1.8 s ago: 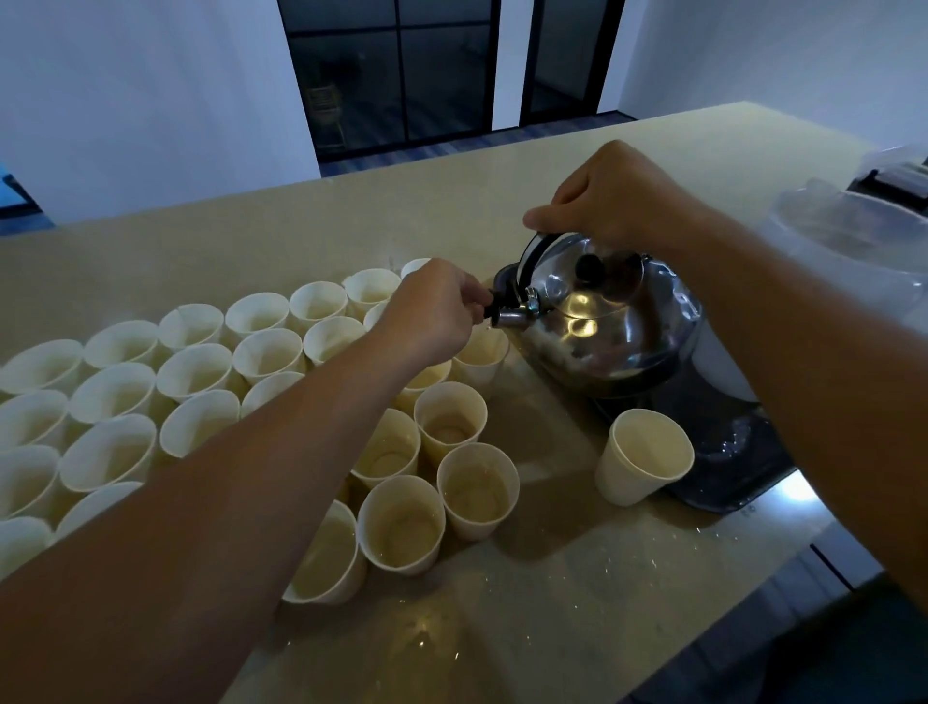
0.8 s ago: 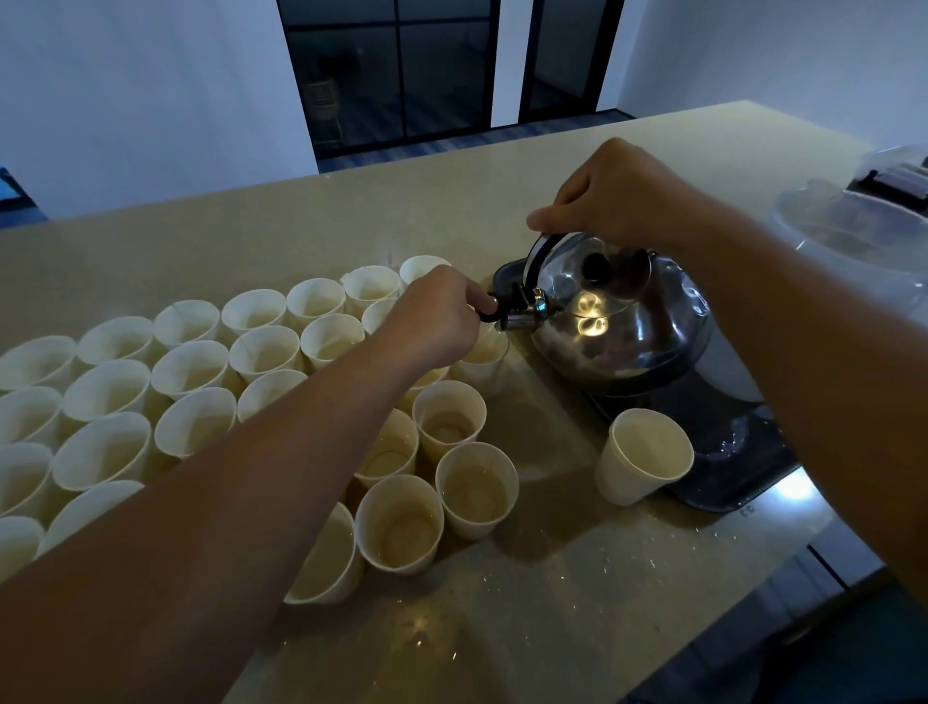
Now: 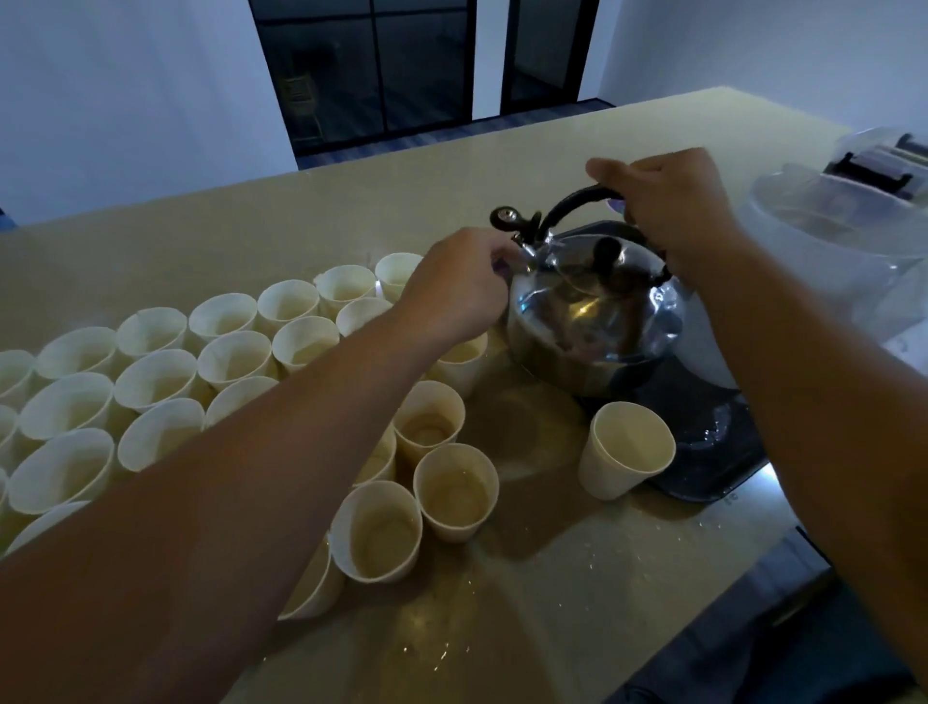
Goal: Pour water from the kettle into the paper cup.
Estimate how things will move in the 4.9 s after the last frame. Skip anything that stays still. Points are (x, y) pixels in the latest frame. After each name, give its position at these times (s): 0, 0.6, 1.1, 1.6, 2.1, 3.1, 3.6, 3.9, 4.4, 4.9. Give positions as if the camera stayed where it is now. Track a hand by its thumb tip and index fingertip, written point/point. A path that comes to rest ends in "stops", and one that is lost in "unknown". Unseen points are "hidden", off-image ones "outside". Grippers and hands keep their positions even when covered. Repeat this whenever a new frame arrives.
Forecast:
steel kettle with black handle: (594, 308) (628, 296) (616, 297) stops
white paper cup: (625, 453) (635, 450) (635, 437) (550, 390) (522, 432) (483, 406) (417, 383) (402, 378) (444, 387) (567, 454)
white paper cup: (632, 438) (642, 436) (641, 417) (562, 346) (531, 387) (480, 341) (534, 328) (491, 406) (496, 399) (496, 399)
left hand: (498, 272)/(527, 244) (659, 465)/(627, 364) (669, 451)/(625, 372) (605, 376)/(527, 301) (583, 463)/(497, 325) (542, 426)/(468, 357) (473, 373)/(395, 312) (456, 388)/(358, 310) (504, 399)/(415, 316) (581, 442)/(543, 380)
right hand: (588, 157)/(619, 203) (633, 207)/(624, 217) (615, 232)/(626, 203) (577, 332)/(584, 354) (537, 382)/(558, 407) (523, 320)/(512, 326) (562, 327)/(549, 321) (514, 426)/(505, 421) (533, 360)/(518, 350) (571, 407)/(560, 407)

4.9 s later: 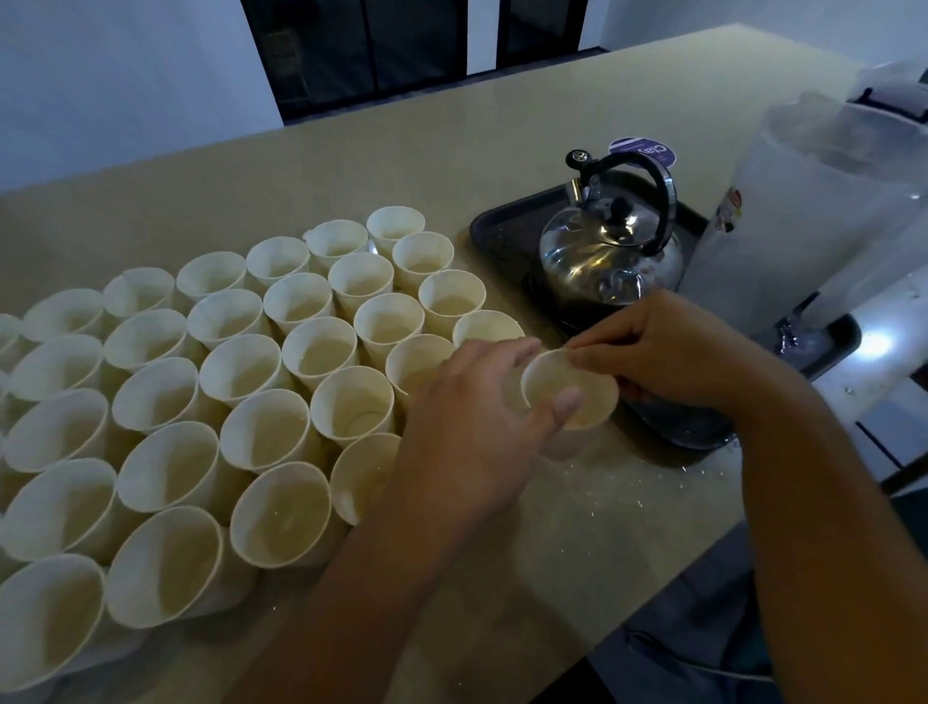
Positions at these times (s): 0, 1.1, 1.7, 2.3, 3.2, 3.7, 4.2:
steel kettle with black handle: (609, 253) (612, 247) (616, 250) (660, 269) (660, 307) (668, 306) (686, 336)
white paper cup: (567, 401) (526, 414) stops
left hand: (581, 384)/(541, 325) (573, 210)/(582, 193) (507, 195)/(517, 176) (528, 185)/(512, 179) (530, 272)/(537, 258) (535, 271)/(544, 257) (567, 266)/(573, 262)
right hand: (571, 354)/(559, 354) (647, 152)/(652, 146) (633, 142)/(643, 138) (610, 140)/(615, 119) (564, 206)/(562, 185) (565, 206)/(565, 185) (634, 190)/(621, 174)

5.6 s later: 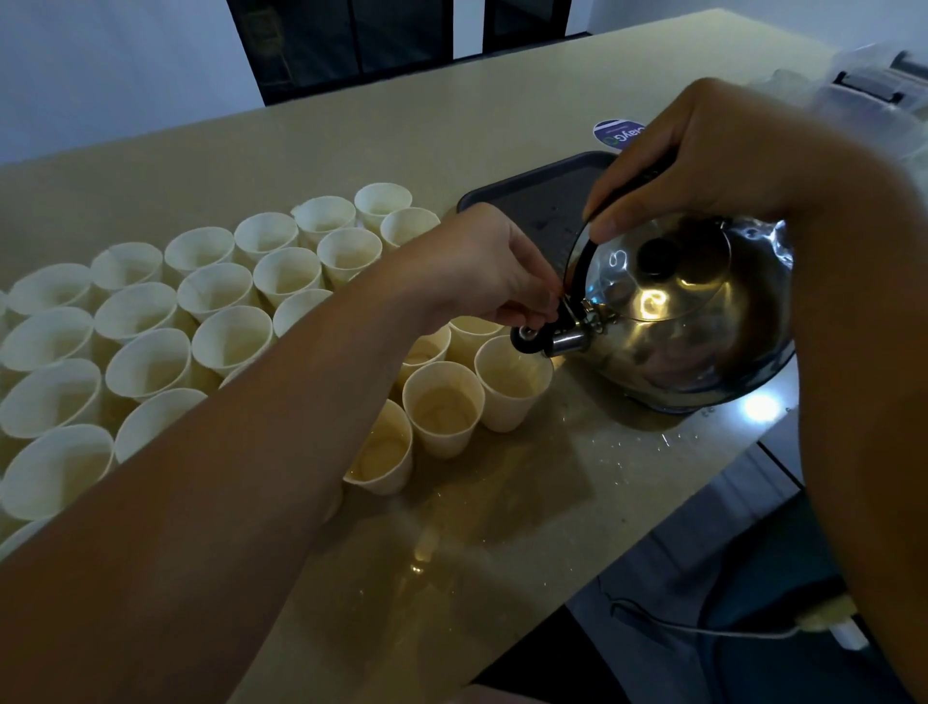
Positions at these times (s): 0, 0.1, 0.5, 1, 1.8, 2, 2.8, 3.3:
steel kettle with black handle: (682, 308) (683, 309) (672, 288) (602, 228) (596, 232) stops
left hand: (550, 301)/(562, 297) (552, 304)/(562, 297) (563, 227)/(582, 214) (565, 174)/(568, 133) (547, 178)/(568, 141) (559, 168)/(574, 136) (559, 157)/(574, 118) (551, 160)/(561, 122)
right hand: (596, 228)/(579, 209) (594, 230)/(581, 212) (634, 137)/(638, 149) (610, 97)/(617, 124) (632, 127)/(621, 130) stops

